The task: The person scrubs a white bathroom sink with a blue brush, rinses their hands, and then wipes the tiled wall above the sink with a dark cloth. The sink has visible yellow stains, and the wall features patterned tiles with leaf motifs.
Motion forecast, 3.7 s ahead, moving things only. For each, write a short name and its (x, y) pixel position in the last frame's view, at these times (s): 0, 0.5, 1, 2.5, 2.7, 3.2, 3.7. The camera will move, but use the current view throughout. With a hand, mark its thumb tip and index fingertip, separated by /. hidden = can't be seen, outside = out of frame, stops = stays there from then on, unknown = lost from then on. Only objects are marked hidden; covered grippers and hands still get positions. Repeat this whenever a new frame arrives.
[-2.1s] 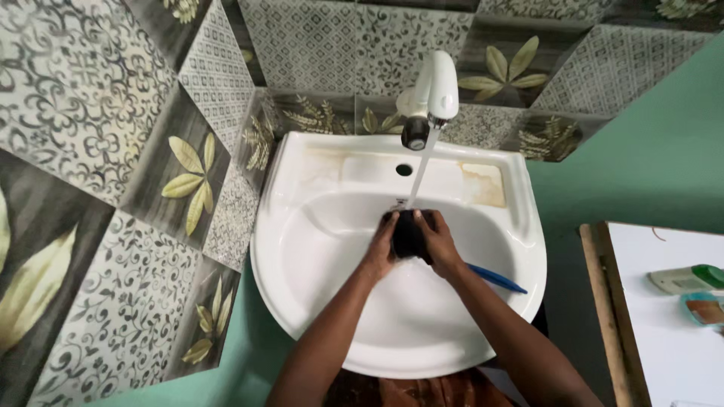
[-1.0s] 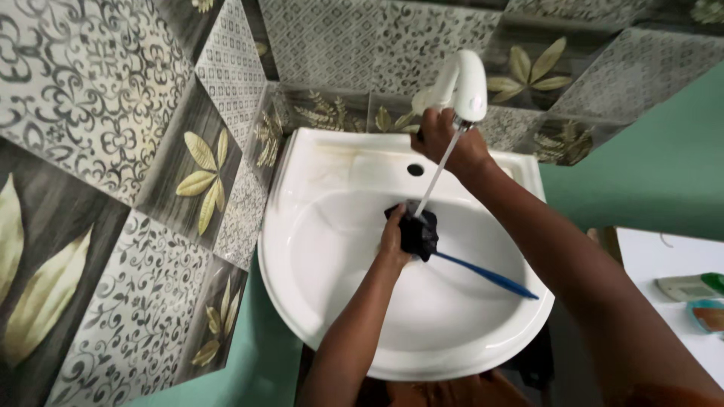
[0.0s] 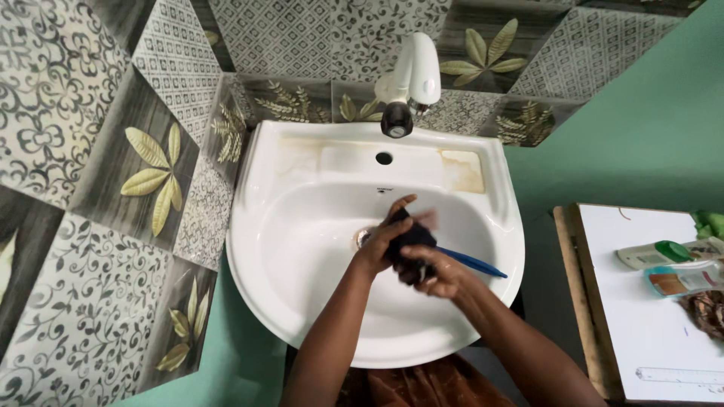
black cloth: (411, 249) (400, 264) (405, 288) (505, 136) outside (473, 105) outside
left hand: (407, 221)/(413, 210) (401, 230)/(396, 233) (414, 257)/(391, 234) (447, 160)/(454, 131) outside (477, 116)/(459, 92) outside
right hand: (406, 250)/(404, 263) (380, 274)/(392, 275) (409, 271)/(410, 256) (554, 126)/(563, 106) outside (489, 113)/(477, 94) outside

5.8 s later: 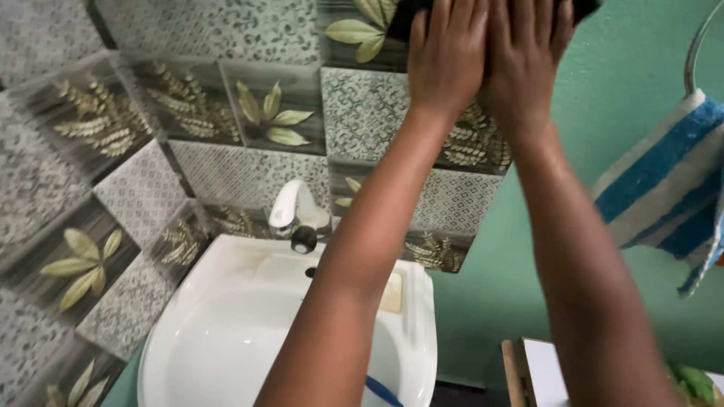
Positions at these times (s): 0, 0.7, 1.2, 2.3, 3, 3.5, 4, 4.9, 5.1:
black cloth: (489, 14) (464, 80) (484, 4) outside outside outside outside outside outside
left hand: (484, 25)/outside (456, 113)/(456, 65) (481, 20)/outside outside unknown
right hand: (492, 41)/outside (479, 104)/(476, 73) (497, 35)/outside outside unknown

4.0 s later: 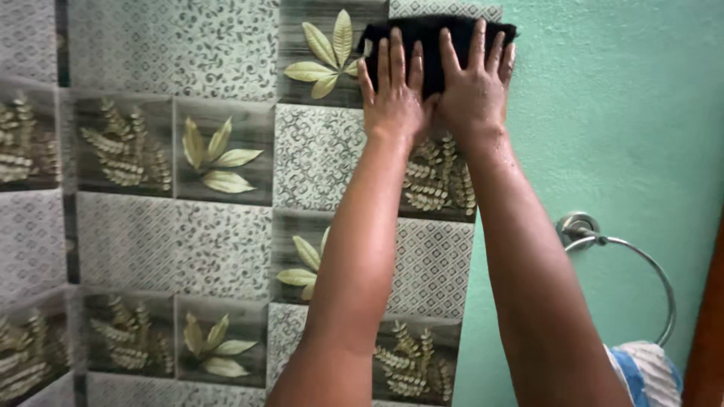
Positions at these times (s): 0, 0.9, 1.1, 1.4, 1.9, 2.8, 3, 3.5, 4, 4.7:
black cloth: (436, 54) (416, 214) (423, 149) (365, 154) (345, 325) (383, 346) outside outside (371, 324) outside
left hand: (437, 102)/(416, 44) (400, 255)/(417, 192) (433, 177)/(421, 125) (379, 190)/(366, 134) (336, 373)/(337, 306) (385, 367)/(390, 335) outside outside (376, 344)/(371, 307) outside
right hand: (432, 94)/(445, 28) (438, 241)/(446, 191) (432, 172)/(448, 120) (387, 171)/(384, 134) (362, 348)/(351, 311) (399, 376)/(401, 341) outside outside (376, 345)/(382, 312) outside

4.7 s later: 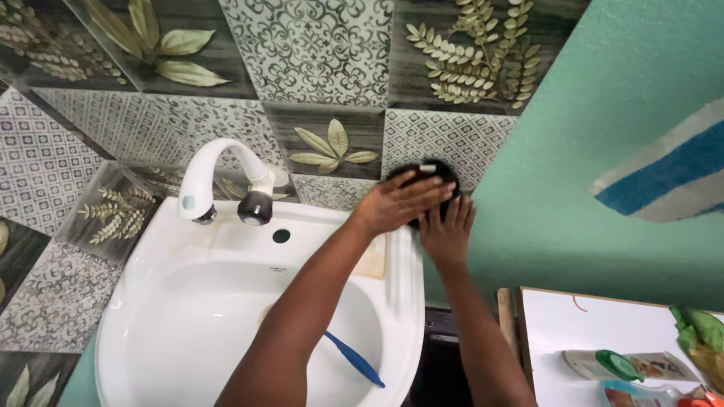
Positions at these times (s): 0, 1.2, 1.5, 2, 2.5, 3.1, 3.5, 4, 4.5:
black cloth: (428, 190) (328, 130) (337, 180) (375, 231) (386, 275) (258, 164) outside outside (205, 69)
left hand: (422, 203)/(452, 189) (311, 142)/(299, 117) (337, 194)/(312, 170) (373, 244)/(373, 223) (352, 224)/(356, 201) (169, 115)/(158, 98) outside outside (183, 100)/(158, 36)

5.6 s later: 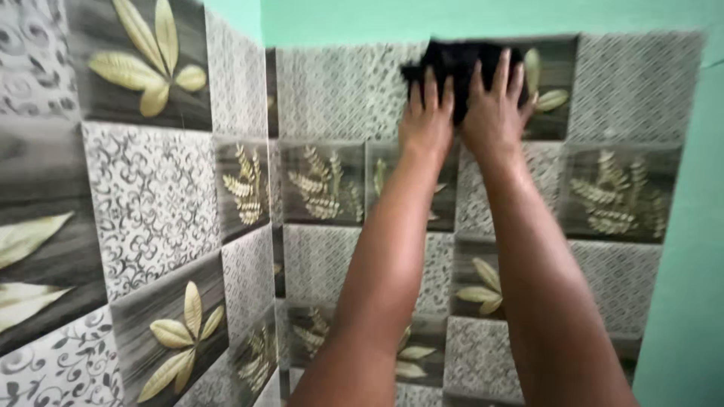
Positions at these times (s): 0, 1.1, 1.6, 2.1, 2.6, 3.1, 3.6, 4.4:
black cloth: (462, 77) (323, 202) (368, 183) (401, 137) (419, 289) (468, 140) (500, 194) (572, 138)
left hand: (442, 113)/(446, 74) (315, 240)/(303, 219) (369, 221)/(362, 204) (406, 166)/(391, 135) (418, 323)/(411, 300) (475, 170)/(461, 130) (503, 247)/(495, 193) (568, 189)/(568, 126)
right hand: (465, 104)/(477, 60) (316, 232)/(309, 197) (375, 212)/(371, 174) unknown

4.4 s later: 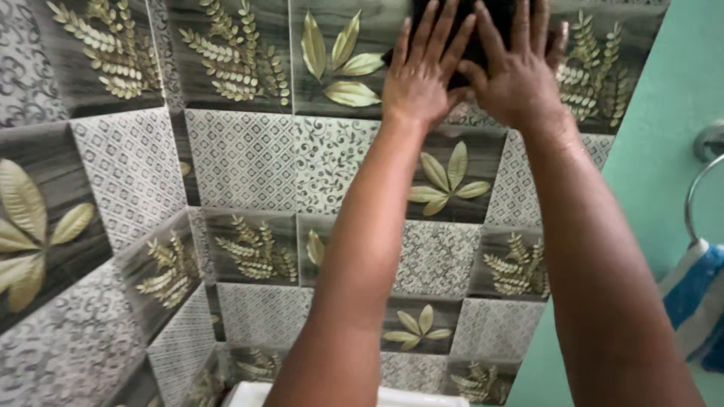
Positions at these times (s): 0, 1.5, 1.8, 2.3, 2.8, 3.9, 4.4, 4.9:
black cloth: (473, 34) (555, 37) (553, 97) (524, 211) (366, 94) (247, 283) (282, 152) (355, 307)
right hand: (459, 67)/(479, 10) (552, 46)/(581, 7) (530, 135)/(565, 87) (494, 235)/(535, 207) (344, 135)/(371, 83) (269, 304)/(242, 277) (288, 190)/(291, 148) (365, 333)/(357, 311)

